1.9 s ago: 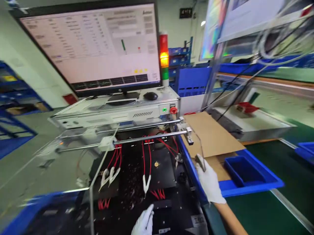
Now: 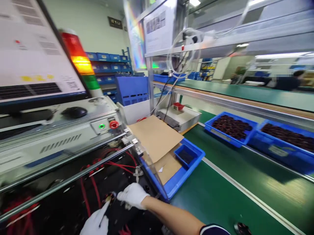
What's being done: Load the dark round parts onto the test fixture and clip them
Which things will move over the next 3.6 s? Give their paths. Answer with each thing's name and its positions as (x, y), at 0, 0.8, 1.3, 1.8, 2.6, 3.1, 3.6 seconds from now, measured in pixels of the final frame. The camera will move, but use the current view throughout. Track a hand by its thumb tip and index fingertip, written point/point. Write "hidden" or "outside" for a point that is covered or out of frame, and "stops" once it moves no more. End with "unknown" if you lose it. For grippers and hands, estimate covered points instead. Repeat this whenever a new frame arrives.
dark round stator: (111, 198) (108, 201) (109, 203) (108, 203) (107, 206) (108, 206) (109, 203)
white test clip with red leads: (138, 174) (130, 185) (122, 195) (120, 196) (115, 201) stops
white test clip with red leads: hidden hidden hidden hidden (137, 180) (135, 184) (132, 188)
white test clip with red leads: (104, 210) hidden hidden hidden hidden hidden (101, 232)
left hand: (103, 215)/(108, 204) (115, 210)/(117, 204) (115, 211)/(117, 208) (115, 211)/(117, 207) (112, 212)/(114, 210) (114, 211)/(116, 209) (104, 232)/(86, 226)
right hand: (117, 197)/(121, 204) (134, 171)/(133, 162) (111, 183)/(114, 177) (113, 181)/(117, 175) (128, 178)/(128, 167) unknown

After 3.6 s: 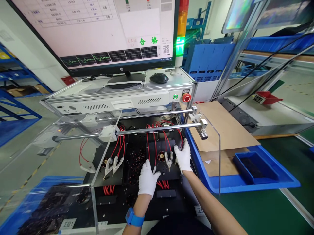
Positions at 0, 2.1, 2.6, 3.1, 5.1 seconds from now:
dark round stator: (106, 163) (106, 163) (106, 163) (106, 163) (72, 234)
dark round stator: hidden hidden hidden (78, 196) (111, 213)
white test clip with red leads: (108, 168) (108, 168) (107, 170) (106, 172) (125, 170)
left hand: (156, 172)/(147, 161) (109, 192)/(109, 172) (85, 165)/(75, 155) outside (97, 228)/(107, 223)

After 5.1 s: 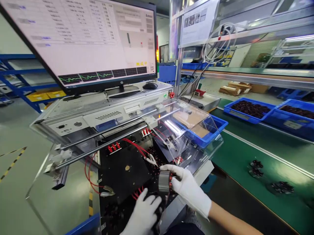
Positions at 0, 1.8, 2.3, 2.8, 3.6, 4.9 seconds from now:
dark round stator: (156, 204) (129, 169) stops
white test clip with red leads: (151, 160) (151, 160) (148, 163) (144, 156) hidden (135, 173)
left hand: (152, 222)/(158, 212) (126, 177)/(124, 172) (125, 180)/(127, 171) (132, 177)/(133, 175) (135, 175)/(134, 174) (133, 174)/(133, 173)
right hand: (171, 182)/(160, 172) (137, 169)/(137, 169) (146, 161)/(146, 158) (146, 156)/(145, 151) unknown

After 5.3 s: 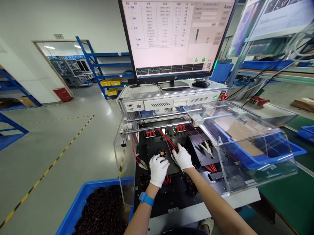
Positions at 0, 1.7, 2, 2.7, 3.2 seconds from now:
white test clip with red leads: (176, 159) (172, 155) (169, 156) (169, 156) hidden
left hand: (168, 162)/(169, 162) (168, 161)/(169, 160) (168, 160)/(169, 159) (154, 165)/(152, 156) (147, 158)/(144, 155)
right hand: (173, 150)/(178, 145) (170, 144)/(171, 147) (172, 142)/(173, 147) (176, 143)/(177, 144) (161, 156)/(157, 156)

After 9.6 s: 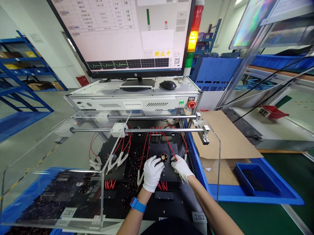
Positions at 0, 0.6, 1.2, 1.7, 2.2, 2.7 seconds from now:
white test clip with red leads: (179, 169) (176, 158) (171, 158) stops
white test clip with red leads: (186, 158) (186, 158) (186, 158) (185, 152) (179, 157) (178, 158)
right hand: (172, 164)/(171, 161) (170, 146)/(173, 146) (167, 146)/(169, 146) (181, 151)/(183, 145) (177, 143)/(179, 148) (175, 146)/(177, 146)

